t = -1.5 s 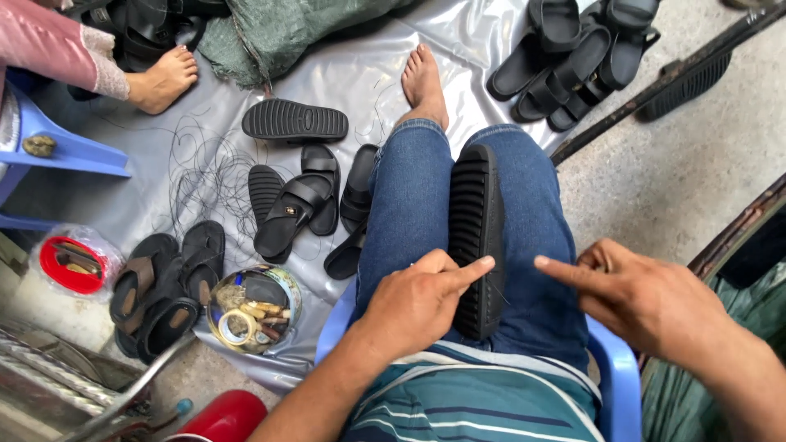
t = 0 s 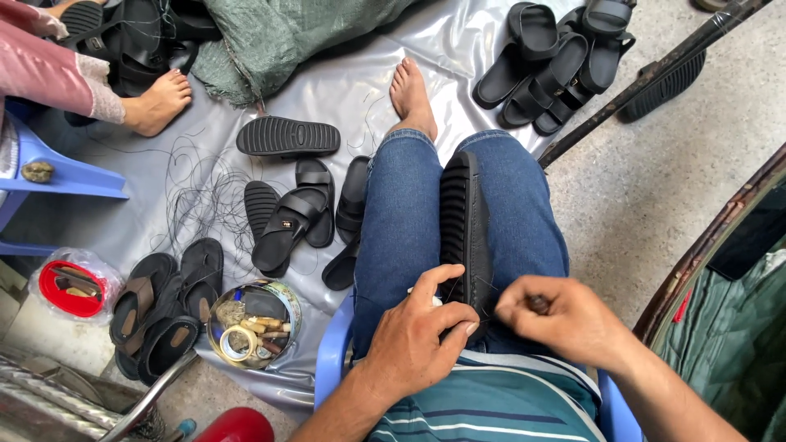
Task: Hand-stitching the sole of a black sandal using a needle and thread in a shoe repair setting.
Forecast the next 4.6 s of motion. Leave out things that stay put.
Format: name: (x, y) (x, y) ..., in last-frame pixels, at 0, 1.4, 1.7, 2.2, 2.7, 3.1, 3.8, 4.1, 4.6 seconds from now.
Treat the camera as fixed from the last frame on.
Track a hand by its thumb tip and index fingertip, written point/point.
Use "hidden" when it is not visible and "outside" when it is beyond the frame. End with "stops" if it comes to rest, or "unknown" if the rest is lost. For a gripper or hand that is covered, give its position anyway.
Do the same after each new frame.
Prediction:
stitching awl with metal needle: (537, 303) (514, 278) (517, 277) (523, 282) (509, 273) (509, 273) (511, 273) (491, 271) (493, 265)
thin black thread: (488, 292) (479, 269) (484, 270) (406, 270) hidden hidden hidden hidden (451, 278)
left hand: (470, 328)/(472, 326) (403, 313)/(411, 335) (467, 314)/(464, 262) (335, 252)/(346, 245) (482, 304)/(468, 274) (479, 300)/(468, 273) (477, 295)/(472, 275) (464, 294)/(456, 272) (443, 293)/(446, 278)
right hand: (505, 316)/(503, 323) (489, 272)/(490, 268) (493, 272)/(492, 265) (526, 302)/(507, 271) (524, 288)/(487, 266) (523, 289)/(488, 266) (508, 288)/(487, 261) (495, 276)/(473, 262) (497, 275)/(484, 258)

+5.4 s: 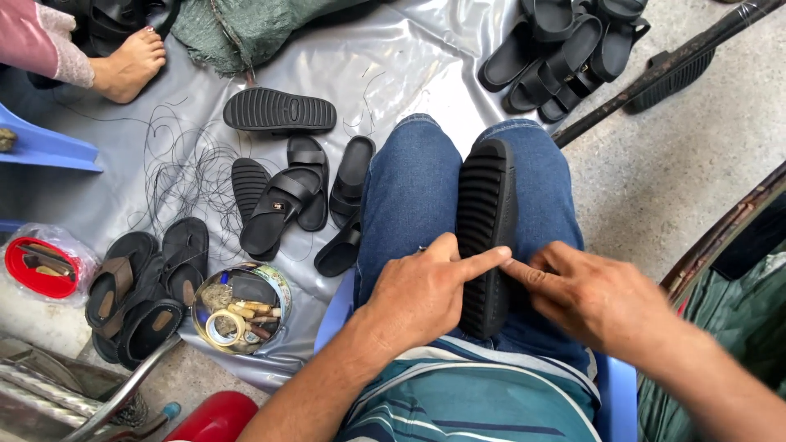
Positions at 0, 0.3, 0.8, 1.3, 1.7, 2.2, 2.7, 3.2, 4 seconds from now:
stitching awl with metal needle: (531, 273) (578, 267) (565, 289) (743, 216) (552, 259) (565, 272) (537, 269) (525, 265) (524, 267)
thin black thread: (501, 270) (528, 264) (514, 285) (589, 236) (511, 256) (506, 260) (467, 266) hidden hidden
left hand: (456, 278)/(503, 249) (503, 289)/(504, 245) (501, 274)/(498, 276) (478, 321)/(484, 318) (459, 301)/(469, 303) (470, 281)/(480, 250) (377, 233)/(374, 219) (490, 290)/(480, 262) (486, 288)/(487, 268)
right hand: (545, 299)/(512, 257) (590, 295)/(550, 249) (531, 278)/(529, 285) (688, 217)/(677, 211) (527, 261)/(522, 253) (528, 261)/(516, 252) (555, 285)/(520, 252) (544, 280)/(504, 254) (529, 278)/(502, 256)

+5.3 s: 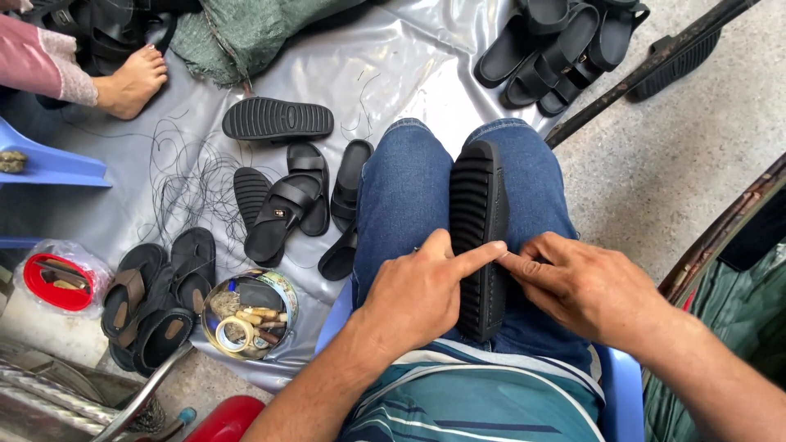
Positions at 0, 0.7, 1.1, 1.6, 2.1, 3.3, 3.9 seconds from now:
stitching awl with metal needle: (528, 263) (568, 267) (522, 277) (540, 260) (540, 266) (521, 260) (516, 260)
thin black thread: (500, 265) (525, 263) (500, 274) (506, 263) (496, 252) hidden hidden
left hand: (453, 279)/(498, 243) (502, 267)/(508, 257) (487, 298)/(490, 287) (451, 285)/(457, 252) (478, 325)/(480, 274) (485, 285)/(477, 259) (482, 282)/(481, 260)
right hand: (530, 288)/(498, 252) (534, 279)/(523, 228) (514, 287)/(520, 282) (540, 269)/(538, 232) (510, 256)/(505, 247) (537, 272)/(497, 249) (522, 276)/(497, 246)

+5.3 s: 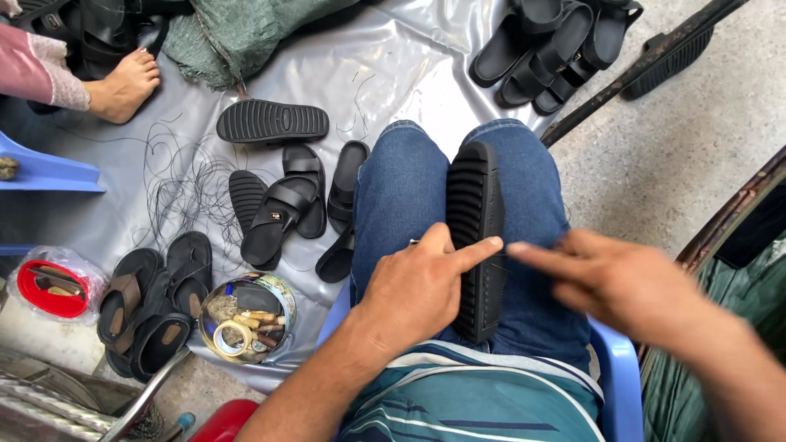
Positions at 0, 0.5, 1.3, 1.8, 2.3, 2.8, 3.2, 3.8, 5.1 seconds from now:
stitching awl with metal needle: (553, 260) (578, 273) (558, 288) (553, 266) (553, 262) (529, 262) (523, 257) (521, 257) (527, 253)
thin black thread: (506, 260) (524, 259) (503, 271) (511, 262) (502, 250) (450, 258) hidden hidden hidden
left hand: (463, 274)/(498, 241) (503, 266)/(508, 259) (480, 290)/(483, 285) (457, 303)/(465, 299) (459, 279)/(477, 250) (350, 225)/(339, 214) (488, 283)/(477, 255) (485, 278)/(482, 257) (462, 270)/(492, 235)
right hand: (563, 290)/(521, 245) (554, 293)/(539, 220) (526, 289)/(524, 288) (525, 268)/(522, 256) (520, 250)/(512, 243) (551, 274)/(513, 249) (541, 269)/(499, 246) (525, 273)/(498, 244) (520, 272)/(496, 241)

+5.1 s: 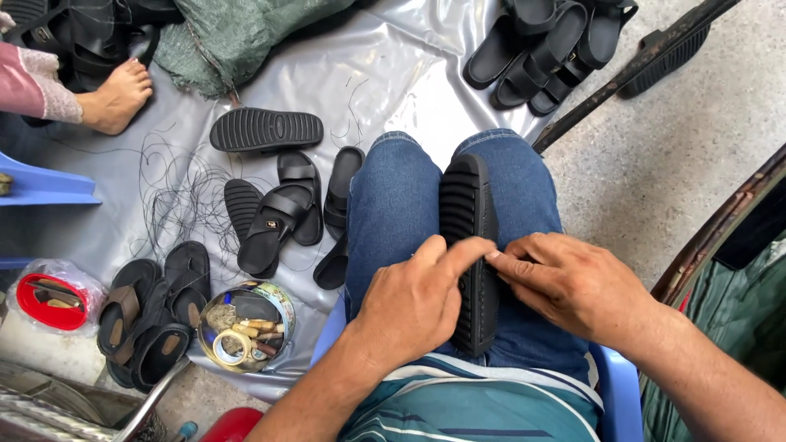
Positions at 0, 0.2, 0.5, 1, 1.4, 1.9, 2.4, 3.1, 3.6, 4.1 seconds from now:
stitching awl with metal needle: (518, 264) (581, 257) (580, 265) (533, 271) (706, 203) (521, 260) (533, 264) (513, 258) (518, 261) (501, 256)
thin black thread: hidden (511, 261) (523, 261) (500, 275) (574, 221) (487, 259) (487, 255) hidden hidden hidden
left hand: (453, 284)/(482, 247) (455, 281)/(487, 242) (502, 278)/(503, 253) (487, 292)/(489, 282) (457, 316)/(468, 304) (433, 320)/(457, 301) (440, 279)/(462, 251) (478, 289)/(469, 258) (477, 284)/(472, 263) (481, 286)/(477, 265)
right hand: (513, 283)/(487, 253) (576, 289)/(527, 244) (585, 286)/(539, 241) (513, 268)/(511, 269) (654, 194)/(645, 193) (501, 263)/(492, 251) (500, 259)/(497, 254) (533, 271)/(492, 249) (526, 278)/(492, 247) (501, 263)/(493, 256)

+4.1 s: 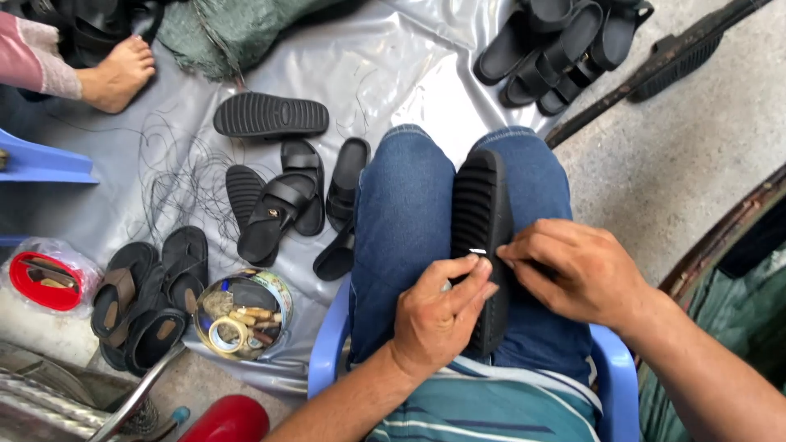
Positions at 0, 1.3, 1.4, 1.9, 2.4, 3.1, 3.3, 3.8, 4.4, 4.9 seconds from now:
stitching awl with metal needle: (511, 258) (599, 259) (586, 268) (530, 265) (586, 233) (555, 261) (556, 272) (524, 255) (526, 258) (516, 250)
thin black thread: hidden (541, 254) (537, 259) (509, 271) (524, 248) (498, 248) (499, 255) hidden hidden hidden
left hand: (489, 287)/(487, 266) (524, 278)/(522, 245) (517, 265)/(518, 253) (498, 296)/(498, 288) (469, 284)/(474, 244) (469, 279)/(477, 249) (448, 276)/(470, 244) (485, 278)/(475, 249) (487, 274)/(482, 256) (492, 275)/(490, 256)
right hand: (511, 264)/(503, 257) (603, 278)/(553, 233) (586, 282)/(550, 224) (517, 274)/(511, 257) (560, 251)/(558, 218) (520, 252)/(509, 243) (527, 269)/(511, 247) (545, 269)/(503, 243) (535, 272)/(499, 243) (519, 259)/(505, 242)

